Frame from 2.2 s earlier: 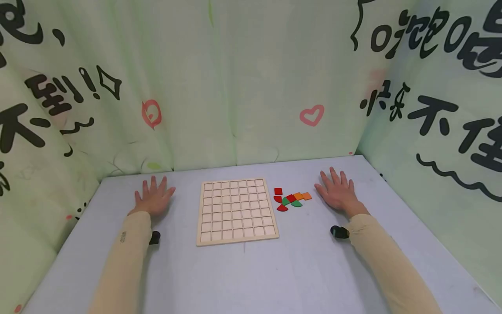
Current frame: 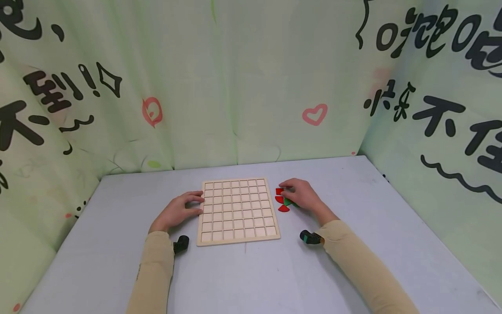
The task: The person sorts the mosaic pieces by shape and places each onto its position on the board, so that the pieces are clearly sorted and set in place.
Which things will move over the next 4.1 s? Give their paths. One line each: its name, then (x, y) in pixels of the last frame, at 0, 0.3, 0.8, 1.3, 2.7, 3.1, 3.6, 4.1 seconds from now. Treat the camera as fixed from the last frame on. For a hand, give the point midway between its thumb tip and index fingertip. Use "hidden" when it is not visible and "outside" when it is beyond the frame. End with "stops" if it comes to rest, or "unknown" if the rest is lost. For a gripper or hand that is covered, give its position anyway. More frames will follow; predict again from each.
red square tile: (279, 191) (280, 191) (281, 189) (281, 188) (240, 195) (232, 196) (229, 199) (227, 199)
right hand: (287, 189) (285, 190) (286, 188) (285, 186) (246, 193) (238, 195) (235, 197) (234, 197)

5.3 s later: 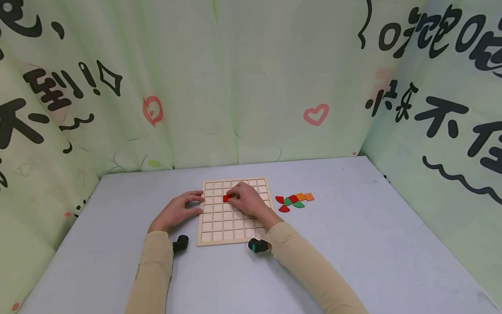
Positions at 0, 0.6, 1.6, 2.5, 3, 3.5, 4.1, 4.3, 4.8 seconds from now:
right hand: (235, 196) (235, 197) (244, 193) (284, 191) (305, 190) (309, 192) stops

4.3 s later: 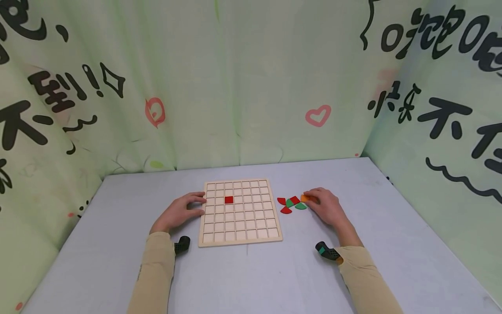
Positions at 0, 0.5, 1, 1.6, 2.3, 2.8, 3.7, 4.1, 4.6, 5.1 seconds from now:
yellow-orange square tile: (304, 199) (305, 198) (301, 197) (282, 196) (251, 199) (241, 199) stops
right hand: (311, 197) (311, 197) (306, 196) (287, 195) (256, 196) (247, 196) stops

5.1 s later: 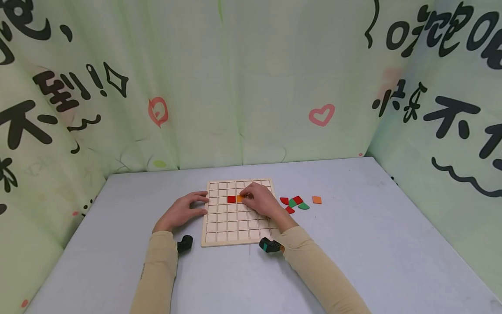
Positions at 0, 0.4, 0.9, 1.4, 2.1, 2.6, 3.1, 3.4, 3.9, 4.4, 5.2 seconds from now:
right hand: (248, 197) (248, 196) (249, 196) (254, 193) (265, 192) (291, 193) (316, 195) (322, 197) stops

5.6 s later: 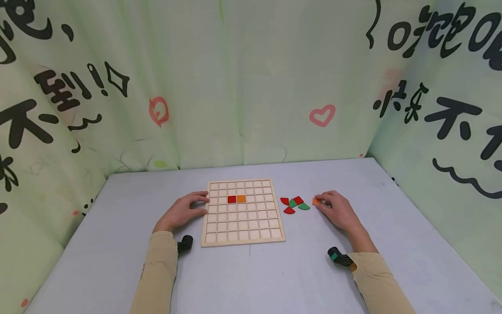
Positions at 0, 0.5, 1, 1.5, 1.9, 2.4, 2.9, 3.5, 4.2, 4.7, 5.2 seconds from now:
orange square tile: (317, 201) (318, 202) (314, 199) (294, 200) (276, 201) (262, 197) (254, 199) stops
right hand: (322, 200) (323, 200) (318, 197) (299, 200) (281, 200) (268, 195) (260, 196) stops

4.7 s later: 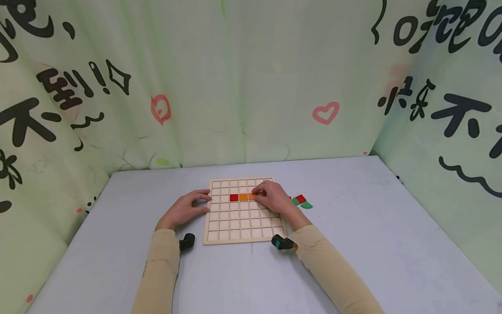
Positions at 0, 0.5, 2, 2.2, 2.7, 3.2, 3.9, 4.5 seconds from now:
right hand: (260, 194) (259, 195) (262, 192) (265, 191) (283, 186) (309, 188) (313, 198) (308, 197)

